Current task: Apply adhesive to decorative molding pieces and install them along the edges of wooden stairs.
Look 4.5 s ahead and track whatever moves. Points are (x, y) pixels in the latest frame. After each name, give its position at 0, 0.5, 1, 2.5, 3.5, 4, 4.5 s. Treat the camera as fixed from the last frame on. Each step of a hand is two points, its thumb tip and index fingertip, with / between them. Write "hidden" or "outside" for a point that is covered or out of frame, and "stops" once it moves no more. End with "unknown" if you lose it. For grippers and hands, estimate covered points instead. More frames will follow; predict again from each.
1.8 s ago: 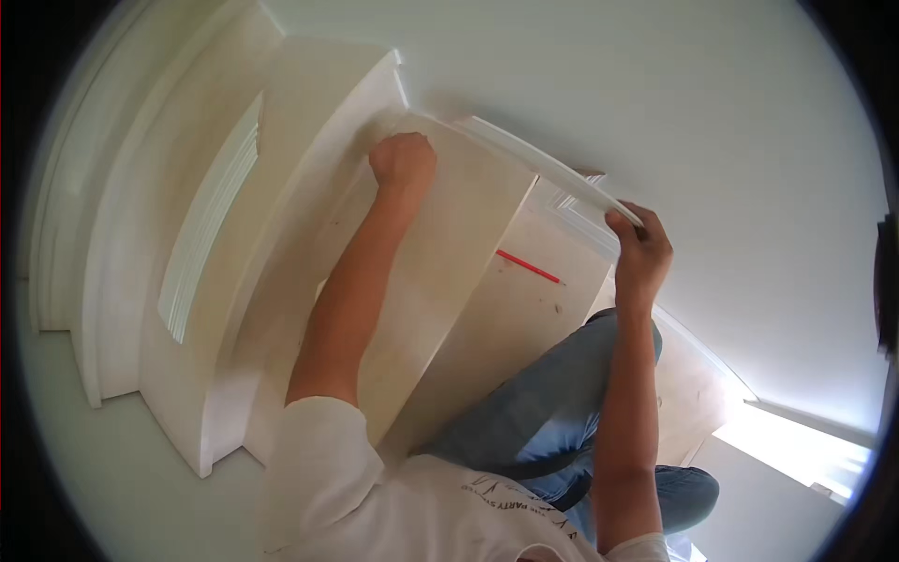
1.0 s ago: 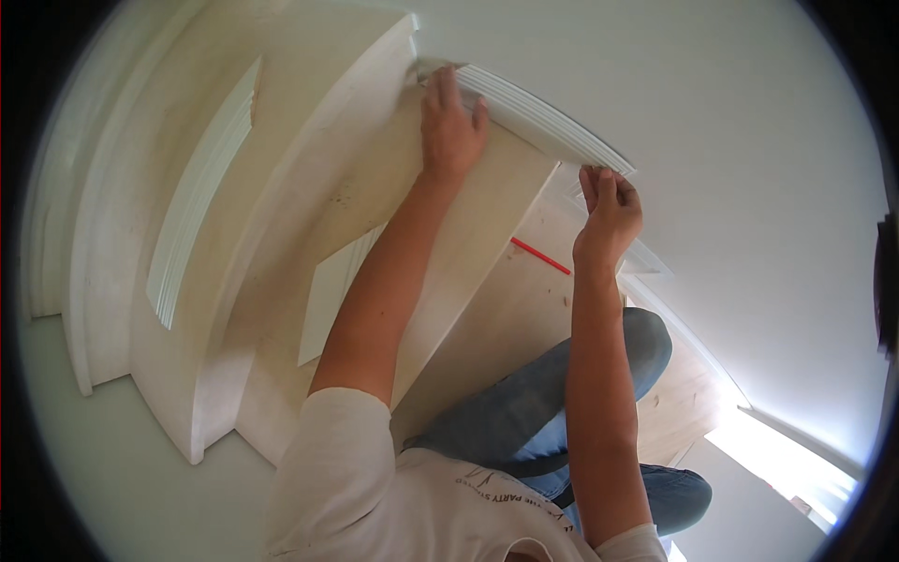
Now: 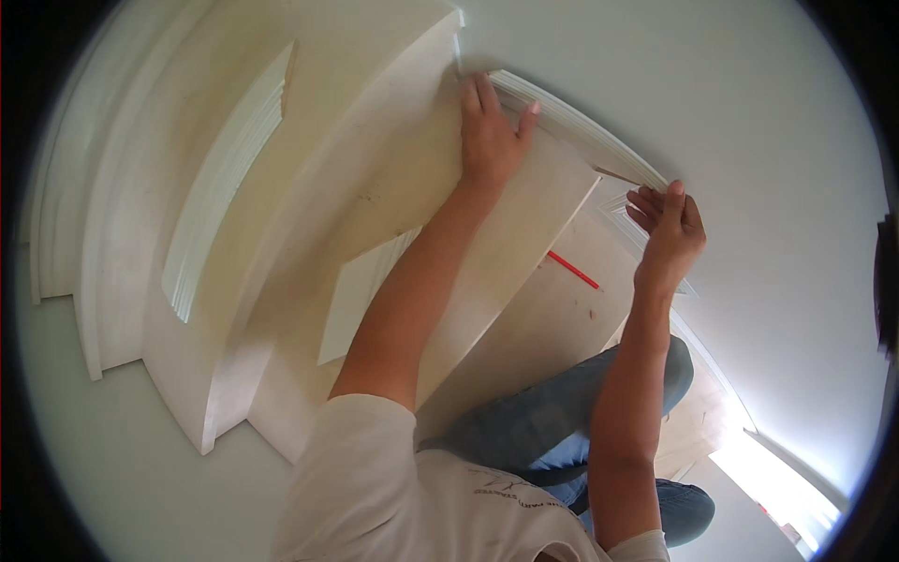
long white grooved molding piece with gray back: (579, 133) (588, 135) (579, 135) (565, 116) (543, 92) (551, 92) (546, 87)
left hand: (537, 109)/(480, 76) (547, 107)/(496, 75) (534, 106)/(481, 71) (532, 107)/(457, 57) (521, 100)/(454, 51) (535, 103)/(469, 47) (527, 98)/(460, 46)
right hand: (680, 185)/(654, 190) (684, 189)/(661, 191) (661, 182)/(635, 194) (638, 163)/(638, 189) (574, 223)/(567, 227) (554, 204)/(550, 203) (513, 238)/(506, 233)

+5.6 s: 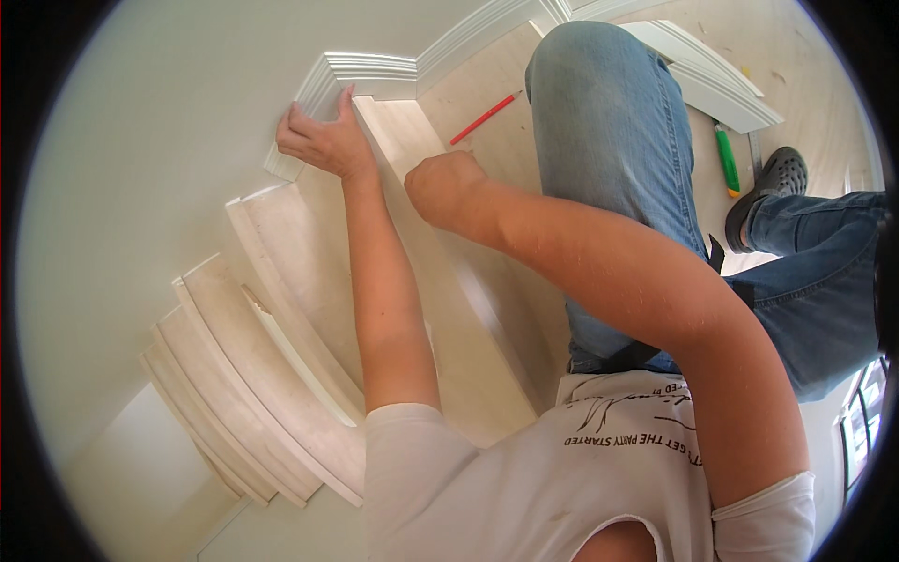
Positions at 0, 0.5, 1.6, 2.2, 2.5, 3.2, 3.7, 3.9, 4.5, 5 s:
long white grooved molding piece with gray back: (306, 107) (306, 104) (305, 106) (304, 106) (306, 104) (308, 108) (311, 105) (312, 108) (310, 109) (310, 127)
right hand: (433, 198)/(432, 199) (376, 117)/(373, 99) (412, 111)/(409, 96) (429, 110)/(421, 90) (431, 111)/(418, 93) (419, 85)/(411, 65) (427, 81)/(414, 65) (426, 86)/(413, 68) (426, 151)/(422, 145) (429, 178)/(429, 175)

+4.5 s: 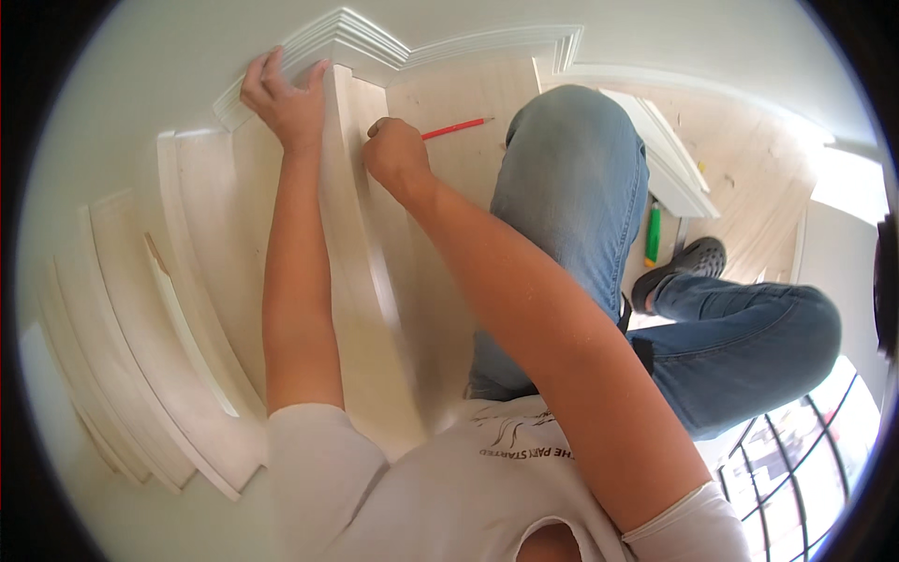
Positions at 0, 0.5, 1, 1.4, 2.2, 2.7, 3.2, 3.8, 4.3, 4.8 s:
long white grooved molding piece with gray back: (285, 59) (276, 79) (275, 79) (273, 81) (270, 74) (277, 62) (284, 50) (278, 80) (287, 116) (295, 139)
left hand: (325, 59)/(279, 47) (319, 63)/(293, 43) (320, 75)/(297, 47) (348, 65)/(330, 29) (309, 85)/(295, 59) (343, 38)/(322, 19) (346, 35)/(344, 7) (359, 43)/(351, 28) (372, 120)/(369, 107) (354, 48)/(310, 39)
right hand: (377, 144)/(373, 137) (376, 174)/(375, 170) (378, 175)/(375, 170) (379, 159)/(370, 156) (499, 211)/(474, 194) (583, 124)/(604, 100) (565, 230)/(580, 175) (536, 289)/(522, 266) (510, 279)/(497, 255) (494, 281)/(487, 252)

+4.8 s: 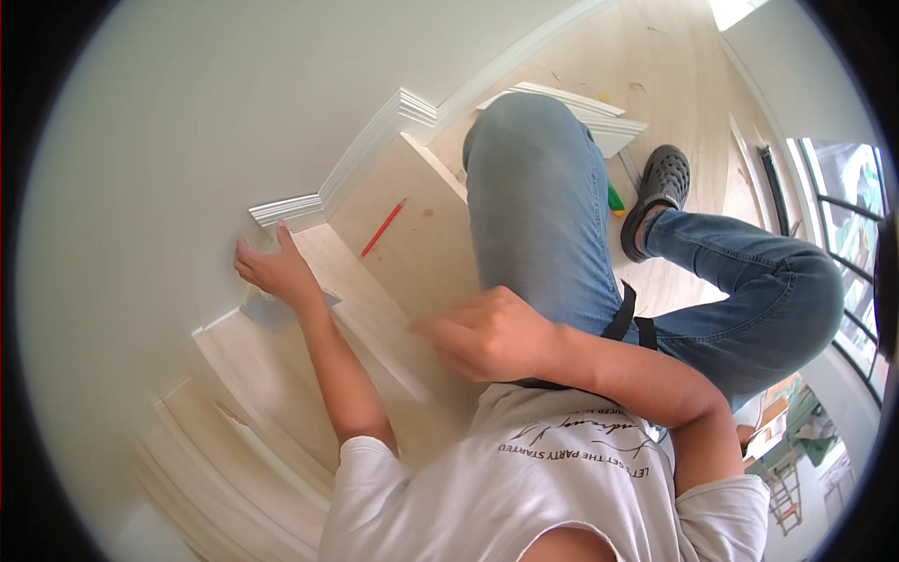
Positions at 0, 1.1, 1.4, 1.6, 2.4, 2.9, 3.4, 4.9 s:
short notched white molding piece with gray back: (288, 214) (431, 265) (414, 251) hidden hidden hidden hidden hidden
left hand: (277, 222)/(245, 234) (408, 232)/(401, 226) (346, 215)/(321, 225) (341, 195)/(319, 214) (332, 185)/(321, 214) (327, 187)/(314, 216) (397, 218)/(386, 222) (507, 219)/(467, 211)
right hand: (451, 341)/(424, 327) (483, 97)/(466, 98) (441, 113)/(423, 100) (425, 115)/(408, 100) (397, 114)/(406, 99) (394, 105)/(408, 101) (555, 72)/(555, 76) (774, 216)/(778, 203)

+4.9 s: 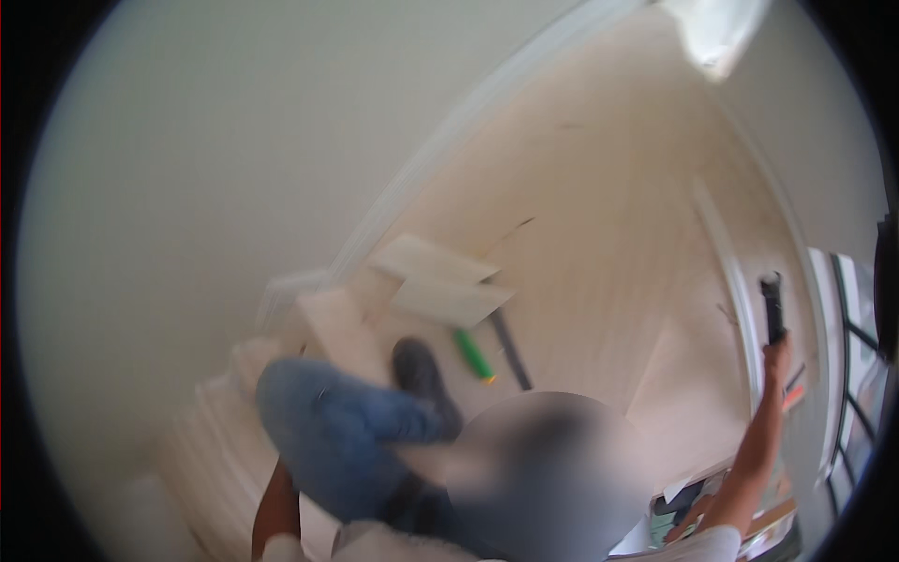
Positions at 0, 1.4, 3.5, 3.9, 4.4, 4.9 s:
short notched white molding piece with gray back: hidden (342, 377) (271, 389) (272, 371) (240, 364) (205, 362)
black caulking gun with white nozzle: (774, 312) (393, 513) (431, 439) (416, 446) stops
left hand: (363, 378)/(339, 366) (351, 387)/(316, 366) (239, 399)/(269, 380) (238, 385)/(268, 366) (205, 381)/(231, 349) (175, 388)/(189, 342)
right hand: (769, 349)/(779, 330) outside/(375, 557) (504, 561)/outside outside/(476, 560) stops

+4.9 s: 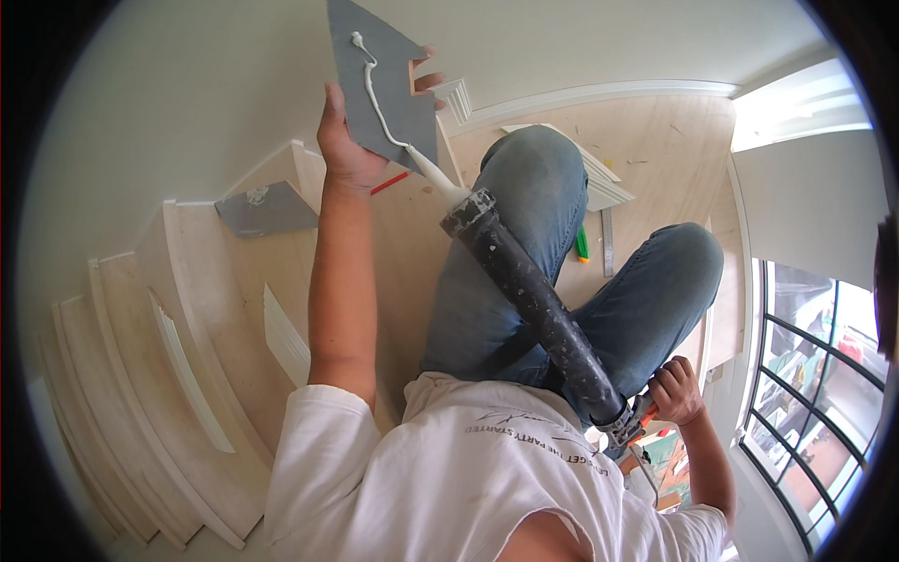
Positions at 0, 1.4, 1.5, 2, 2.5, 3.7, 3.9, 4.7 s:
short notched white molding piece with gray back: (382, 87) (392, 184) (393, 188) (411, 154) (406, 104) (339, 109) (345, 108) (384, 128)
left hand: (321, 78)/(402, 44) (356, 180)/(396, 173) (361, 186)/(405, 176) (377, 150)/(415, 139) (367, 110)/(414, 85) (274, 121)/(350, 65) (279, 118)/(350, 61) (336, 134)/(391, 90)
right hand: (650, 400)/(654, 385) (651, 400)/(657, 386) (650, 401)/(657, 385) (653, 400)/(657, 385) (650, 401)/(656, 385) (639, 432)/(636, 401) (634, 432)/(637, 399) (636, 424)/(640, 397)

